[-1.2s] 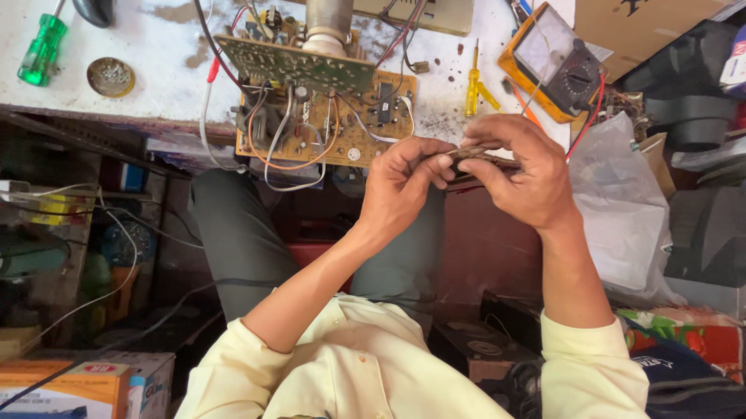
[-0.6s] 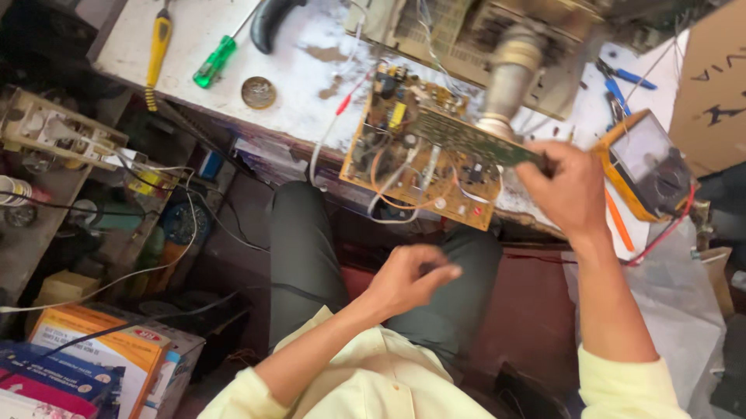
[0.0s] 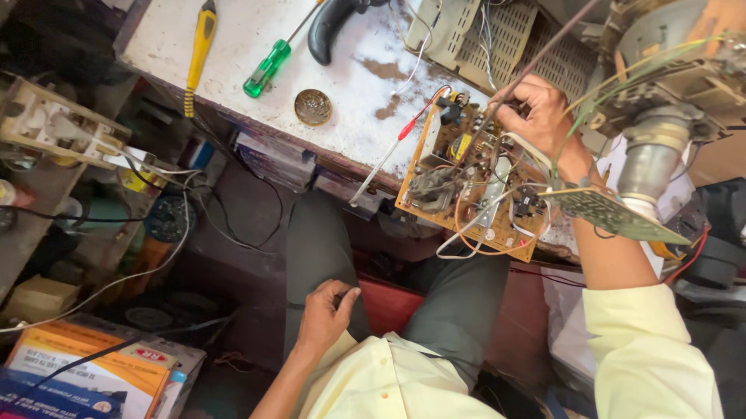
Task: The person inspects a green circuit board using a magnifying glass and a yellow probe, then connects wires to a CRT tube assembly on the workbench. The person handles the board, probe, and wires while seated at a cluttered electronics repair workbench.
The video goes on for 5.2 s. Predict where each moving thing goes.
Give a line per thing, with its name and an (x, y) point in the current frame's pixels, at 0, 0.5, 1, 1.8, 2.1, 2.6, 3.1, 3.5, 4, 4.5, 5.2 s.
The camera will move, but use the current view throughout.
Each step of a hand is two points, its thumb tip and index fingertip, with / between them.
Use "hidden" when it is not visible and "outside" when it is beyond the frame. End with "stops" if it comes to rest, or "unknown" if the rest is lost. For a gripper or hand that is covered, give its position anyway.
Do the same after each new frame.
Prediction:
thin wires with white connector: hidden hidden hidden hidden hidden hidden hidden (700, 114) (744, 165) (675, 233) (587, 234)
left hand: (356, 289)/(351, 293) (350, 281)/(345, 287) (347, 278)/(343, 285) (348, 277)/(343, 285) (349, 279)/(344, 289) (357, 288)/(352, 294) (369, 307)/(360, 306) (356, 298)/(351, 296) (366, 297)/(359, 297) (449, 303)/(447, 297) (542, 256)/(547, 245)
right hand: (495, 110)/(493, 104) (490, 107)/(491, 102) (490, 107)/(491, 102) (490, 111)/(492, 104) (488, 113)/(488, 106) (598, 236)/(608, 220) (728, 228)/outside (683, 135)/(705, 118) (743, 191)/outside (660, 236)/(673, 216) (589, 233)/(595, 215)

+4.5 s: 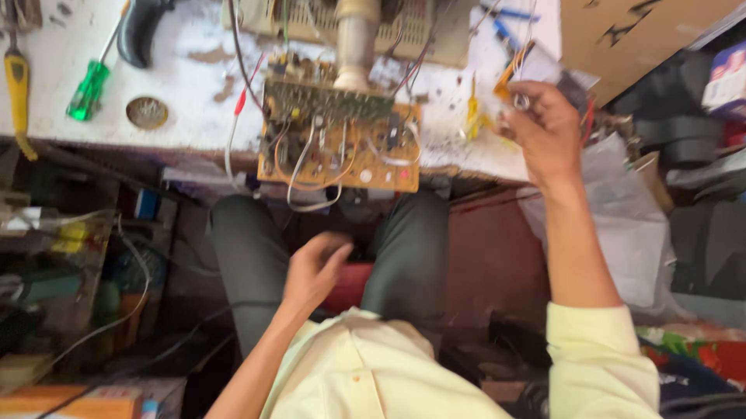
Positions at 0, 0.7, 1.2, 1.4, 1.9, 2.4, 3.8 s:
brown main circuit board: (340, 134) (340, 134) (340, 134) (340, 134) (350, 121) stops
thin wires with white connector: (520, 101) (441, 134) (424, 139) (420, 138) (417, 131) (422, 123) (414, 130)
left hand: (348, 247)/(347, 242) (415, 172)/(418, 159) (355, 196)/(353, 195) (308, 188)/(299, 187) (308, 175)/(290, 177) (316, 176)/(295, 176) (317, 178)/(296, 178)
right hand: (507, 110)/(513, 86) (441, 131)/(441, 112) (427, 135)/(425, 119) (423, 140)/(420, 122) (414, 141)/(418, 122) (416, 135)/(423, 117) (412, 136)/(417, 127)

